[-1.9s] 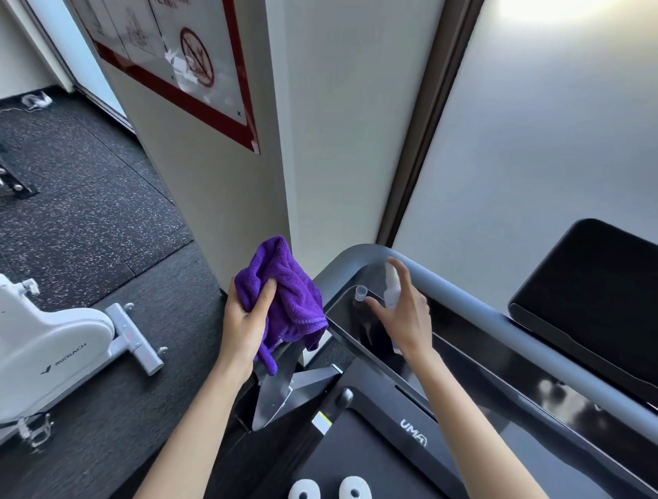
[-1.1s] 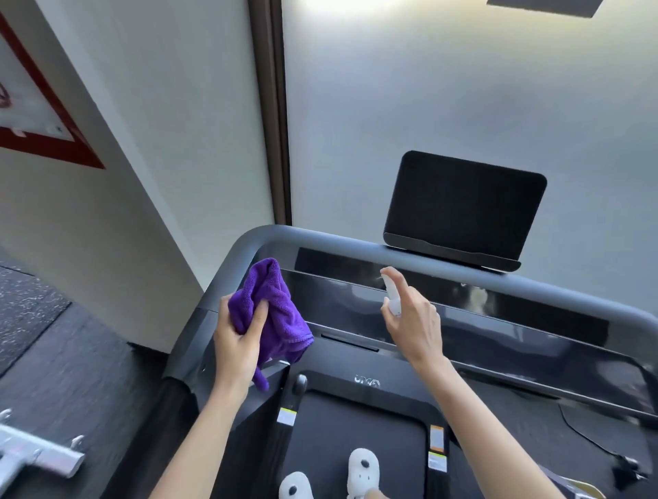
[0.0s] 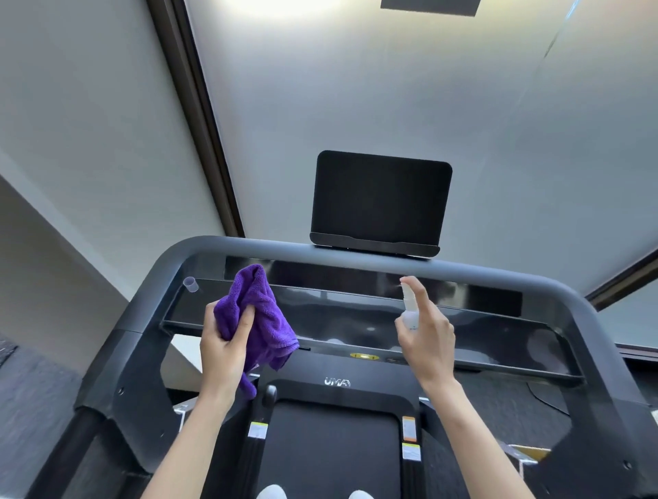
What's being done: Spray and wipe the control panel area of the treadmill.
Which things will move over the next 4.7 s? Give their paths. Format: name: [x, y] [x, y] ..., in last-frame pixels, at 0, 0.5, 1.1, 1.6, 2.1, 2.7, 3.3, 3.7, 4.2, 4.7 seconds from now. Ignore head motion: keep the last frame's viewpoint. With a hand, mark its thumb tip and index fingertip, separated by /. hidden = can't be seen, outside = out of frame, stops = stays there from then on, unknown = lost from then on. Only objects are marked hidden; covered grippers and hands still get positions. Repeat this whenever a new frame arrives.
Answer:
purple cleaning cloth: [257, 319] [288, 314] [248, 282] [278, 293] [271, 293] [274, 303] [262, 304] [297, 301] [301, 280] [361, 291]
small spray bottle: [411, 321] [447, 314] [419, 309] [391, 316] [394, 317] [385, 322] [382, 314] [382, 314] [383, 296] [416, 305]
left hand: [252, 307]/[247, 303] [285, 302]/[278, 300] [250, 270]/[240, 264] [325, 303]/[307, 302] [319, 297]/[302, 296] [308, 306]/[289, 297] [292, 301]/[273, 299] [325, 295]/[308, 297] [331, 275]/[314, 273] [395, 293]/[381, 289]
right hand: [409, 321]/[405, 280] [446, 313]/[448, 272] [413, 311]/[413, 268] [383, 318]/[383, 276] [384, 320]/[384, 276] [375, 322]/[374, 276] [373, 315]/[372, 271] [372, 316]/[371, 272] [375, 297]/[375, 255] [406, 301]/[412, 261]

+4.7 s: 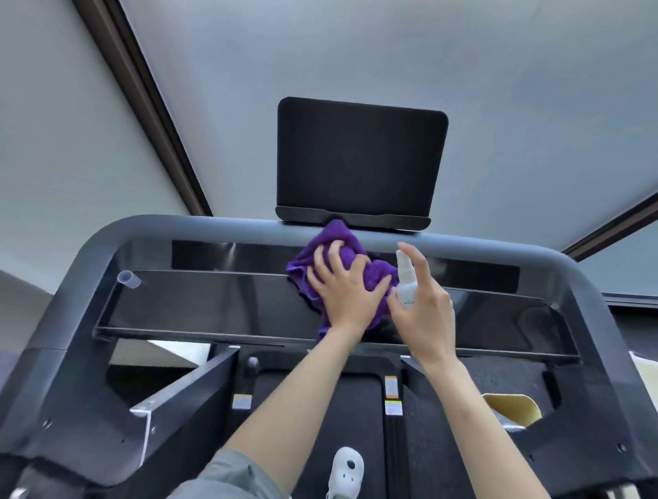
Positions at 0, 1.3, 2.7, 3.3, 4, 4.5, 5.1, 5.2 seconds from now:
purple cleaning cloth: [341, 275] [356, 300] [353, 301] [354, 302] [353, 301] [353, 301] [459, 283] [457, 281]
small spray bottle: [407, 295] [541, 343] [579, 340] [579, 350] [575, 342] [582, 390] [576, 377] [575, 372]
left hand: [381, 276]/[364, 270] [397, 298]/[373, 293] [392, 303]/[363, 298] [394, 302]/[364, 299] [393, 301]/[365, 299] [393, 300]/[363, 297] [505, 286]/[483, 282] [492, 287]/[472, 282]
right hand: [394, 290]/[401, 243] [513, 329]/[552, 286] [560, 323]/[611, 289] [572, 321]/[622, 297] [564, 323]/[591, 287] [569, 374]/[600, 338] [555, 357]/[584, 318] [555, 351]/[582, 314]

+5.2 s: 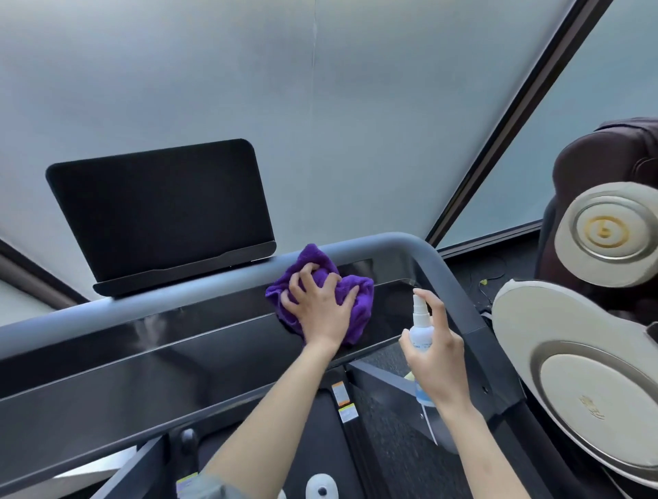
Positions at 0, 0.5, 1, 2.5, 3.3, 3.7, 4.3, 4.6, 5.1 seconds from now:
purple cleaning cloth: [322, 292] [334, 278] [206, 344] [332, 312] [319, 287] [346, 278] [149, 348] [137, 362] [140, 359]
small spray bottle: [423, 347] [420, 340] [408, 337] [447, 356] [452, 327] [444, 333] [278, 335] [224, 318] [186, 253]
left hand: [352, 287]/[336, 288] [368, 278]/[351, 271] [230, 321]/[212, 331] [359, 299]/[340, 303] [345, 266]/[327, 275] [376, 277]/[359, 277] [173, 320]/[160, 326] [183, 346]/[154, 344] [181, 347]/[154, 347]
right hand: [407, 333]/[413, 293] [405, 325]/[415, 288] [390, 323]/[400, 284] [430, 340]/[449, 303] [436, 312]/[453, 273] [426, 315]/[444, 277] [263, 326]/[253, 282] [210, 309]/[201, 262] [182, 242]/[157, 191]

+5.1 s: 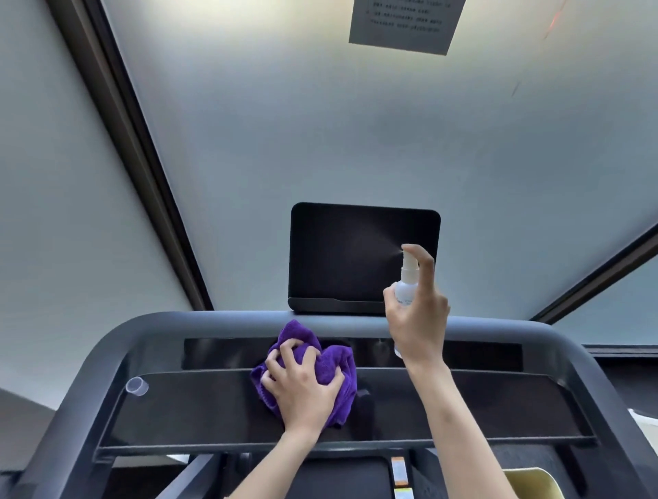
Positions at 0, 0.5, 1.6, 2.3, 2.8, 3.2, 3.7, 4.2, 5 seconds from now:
purple cleaning cloth: [305, 372] [306, 373] [311, 252] [329, 266] [368, 277] [403, 247] [413, 252] [412, 301] [366, 302]
small spray bottle: [405, 300] [440, 308] [454, 305] [441, 301] [465, 306] [491, 310] [497, 316] [499, 330] [459, 326]
left hand: [338, 373]/[318, 366] [338, 368]/[318, 363] [325, 258]/[310, 251] [343, 264]/[325, 258] [389, 290]/[376, 277] [431, 257]/[419, 241] [430, 260]/[423, 247] [436, 316]/[431, 298] [377, 315]/[371, 295]
right hand: [396, 289]/[405, 248] [432, 296]/[443, 254] [443, 292]/[456, 253] [428, 289]/[441, 249] [451, 293]/[469, 255] [472, 296]/[496, 260] [478, 303]/[500, 265] [482, 314]/[508, 279] [441, 311]/[460, 274]

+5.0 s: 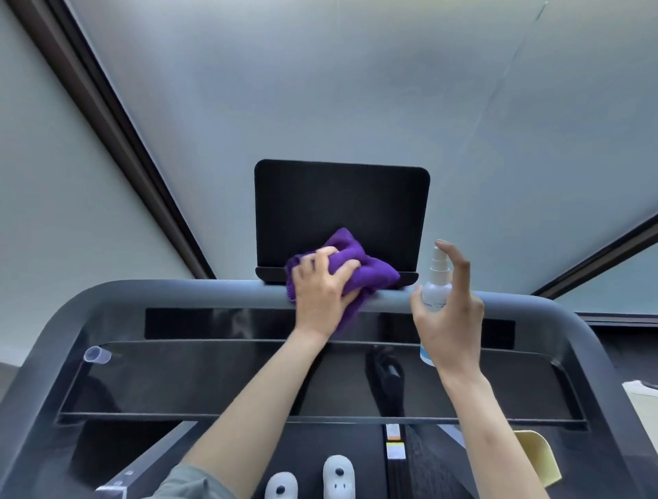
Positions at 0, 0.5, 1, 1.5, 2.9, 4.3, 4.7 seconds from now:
purple cleaning cloth: [342, 273] [319, 272] [320, 269] [318, 232] [491, 307] [556, 332] [617, 411]
small spray bottle: [435, 303] [409, 296] [420, 294] [452, 307] outside outside outside
left hand: [355, 286]/[348, 265] [340, 277]/[329, 260] [345, 281]/[337, 262] [338, 231]/[328, 218] [500, 302]/[495, 288] [585, 330]/[573, 314] outside/[654, 417]
right hand: [418, 286]/[440, 245] [399, 281]/[412, 237] [410, 280]/[423, 237] [437, 291]/[462, 248] outside outside outside

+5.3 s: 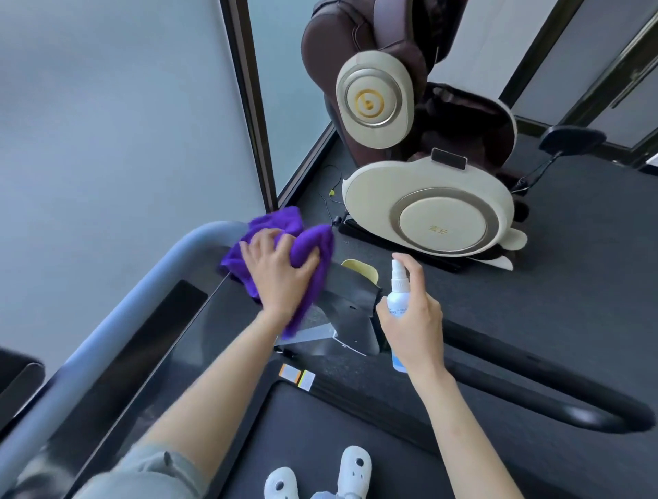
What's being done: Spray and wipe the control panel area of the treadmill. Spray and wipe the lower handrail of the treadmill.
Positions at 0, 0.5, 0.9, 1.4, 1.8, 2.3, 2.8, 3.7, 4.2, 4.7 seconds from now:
purple cleaning cloth: [285, 261] [259, 253] [352, 290] [332, 285] [332, 298] [339, 299] [371, 310] [410, 333] [434, 344] [380, 312]
small spray bottle: [399, 314] [407, 318] [449, 345] [511, 383] [490, 376] [477, 365] [538, 411] [623, 469] outside [635, 451]
left hand: [315, 250]/[297, 253] [284, 240]/[266, 241] [379, 282]/[359, 278] [339, 269]/[320, 271] [342, 279]/[325, 280] [345, 280]/[330, 279] [382, 293]/[365, 289] [419, 313]/[403, 309] [442, 325]/[426, 321] [385, 293]/[366, 288]
right hand: [387, 303]/[393, 256] [395, 305]/[402, 261] [434, 330]/[448, 285] [499, 371]/[512, 321] [485, 367]/[499, 314] [474, 361]/[482, 313] [536, 406]/[549, 356] [611, 449]/[647, 408] [657, 475]/outside [624, 437]/outside

